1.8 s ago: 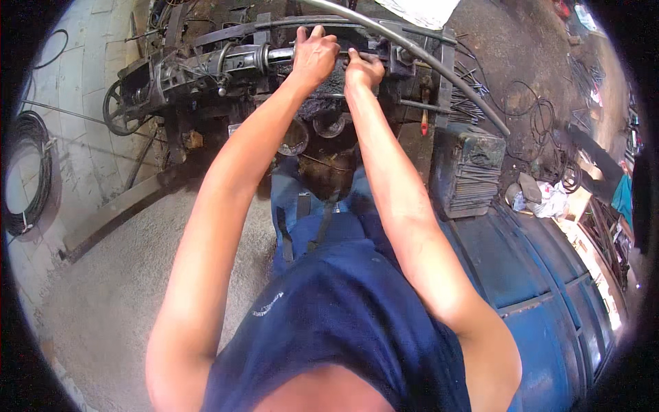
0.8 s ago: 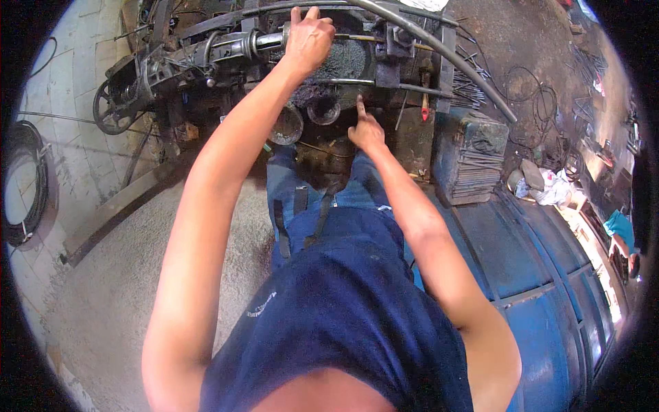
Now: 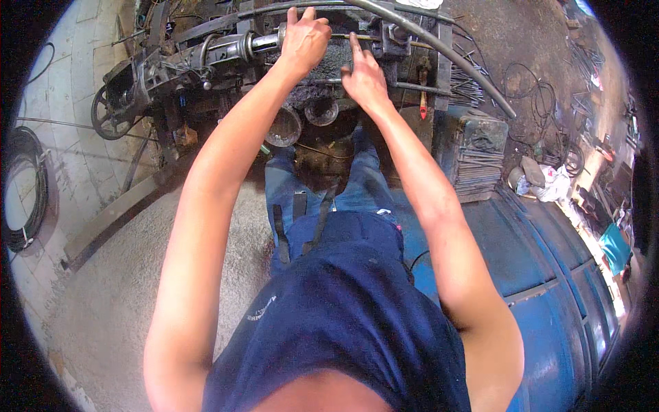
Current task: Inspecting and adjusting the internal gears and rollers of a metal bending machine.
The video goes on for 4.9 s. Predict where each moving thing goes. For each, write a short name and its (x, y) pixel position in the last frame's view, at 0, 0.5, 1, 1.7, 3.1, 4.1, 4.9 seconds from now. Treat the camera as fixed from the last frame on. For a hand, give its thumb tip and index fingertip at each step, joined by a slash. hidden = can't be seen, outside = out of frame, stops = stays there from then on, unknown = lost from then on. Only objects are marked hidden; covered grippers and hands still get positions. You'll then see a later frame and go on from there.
red-handled brush: (423, 101) (423, 101) (423, 101) (423, 101) (423, 101) (419, 111) (330, 83)
left hand: (318, 37)/(320, 38) (321, 34)/(320, 35) (322, 34)/(323, 36) (322, 33)/(322, 31) (289, 141)/(274, 120) (256, 166)/(240, 152) (228, 170)/(215, 159)
right hand: (347, 68)/(356, 35) (352, 75)/(350, 43) (342, 72)/(350, 37) (351, 83)/(356, 49) (336, 108)/(335, 110) (411, 110)/(409, 111) (333, 88)/(337, 83)

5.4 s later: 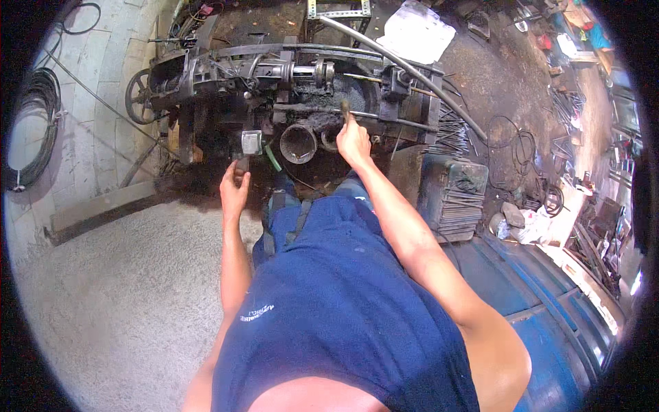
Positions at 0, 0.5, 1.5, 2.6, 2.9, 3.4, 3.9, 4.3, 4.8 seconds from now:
red-handled brush: (346, 113) (347, 83) (399, 155) (410, 133) stops
thin metal rod: (395, 145) (395, 145) hidden (398, 145) (379, 162) (294, 193) (183, 119) (177, 107) (168, 125)
left hand: (247, 175)/(236, 161) (245, 171)/(234, 158) (263, 159)/(255, 143) (254, 149)/(247, 131) (208, 141)/(204, 125) (158, 109)/(158, 95) (155, 77)/(149, 75) (151, 79)/(151, 88) (144, 90)/(147, 98)
right hand: (346, 125)/(350, 108) (345, 103)/(354, 82) (405, 168)/(398, 171) (392, 151)/(398, 145) (375, 170)/(374, 170) (341, 165)/(344, 154) (182, 107)/(193, 100) (180, 100)/(192, 93) (173, 112)/(179, 106)

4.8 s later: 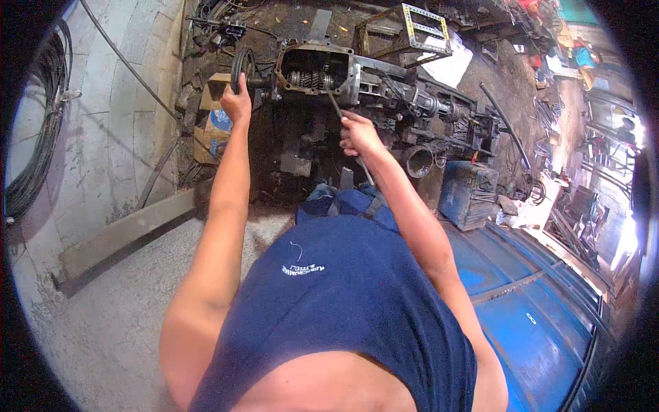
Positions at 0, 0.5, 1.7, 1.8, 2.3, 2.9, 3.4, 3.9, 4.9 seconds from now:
thin metal rod: (349, 135) (330, 127) (463, 175) (462, 182) (464, 160) (467, 164) stops
left hand: (242, 75)/(235, 86) (241, 70)/(236, 89) (389, 144)/(385, 130) (393, 146)/(388, 135) (402, 174)/(393, 167) (371, 183)/(367, 181) (384, 166)/(388, 180) (431, 99)/(422, 94) (435, 85)/(427, 81)
right hand: (343, 119)/(338, 112) (325, 109)/(326, 108) (455, 197)/(451, 198) (456, 204)/(451, 204) (460, 162)/(461, 162) (473, 161)/(474, 161) (498, 112)/(492, 109) (488, 102)/(480, 107) (487, 109)/(478, 113)

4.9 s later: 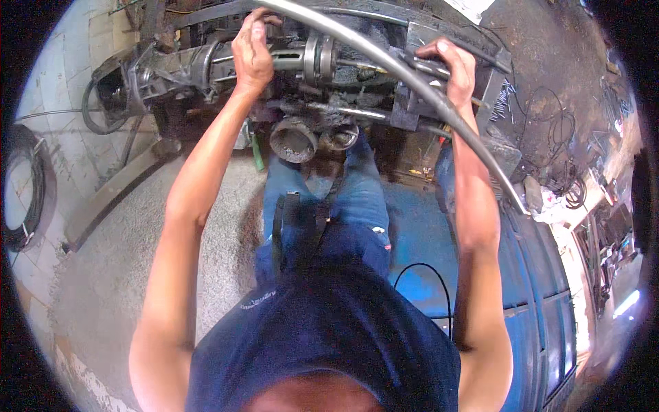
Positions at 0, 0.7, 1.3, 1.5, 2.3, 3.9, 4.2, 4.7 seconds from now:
long steel handle bar: (412, 79) (412, 79) (412, 79) (412, 79) (412, 79) (443, 58) stops
left hand: (255, 24)/(266, 14) (246, 28)/(262, 14) (257, 14)/(269, 4) (252, 14)/(252, 3) (264, 13)/(261, 9) (264, 143)/(257, 140) (263, 142)/(254, 136) (266, 140)/(256, 133)
right hand: (438, 46)/(420, 53) (448, 48)/(426, 57) (446, 31)/(425, 43) (440, 24)/(421, 36) (440, 23)/(422, 34) (427, 54)/(436, 56) (433, 54)/(443, 59) (421, 53)/(437, 56)

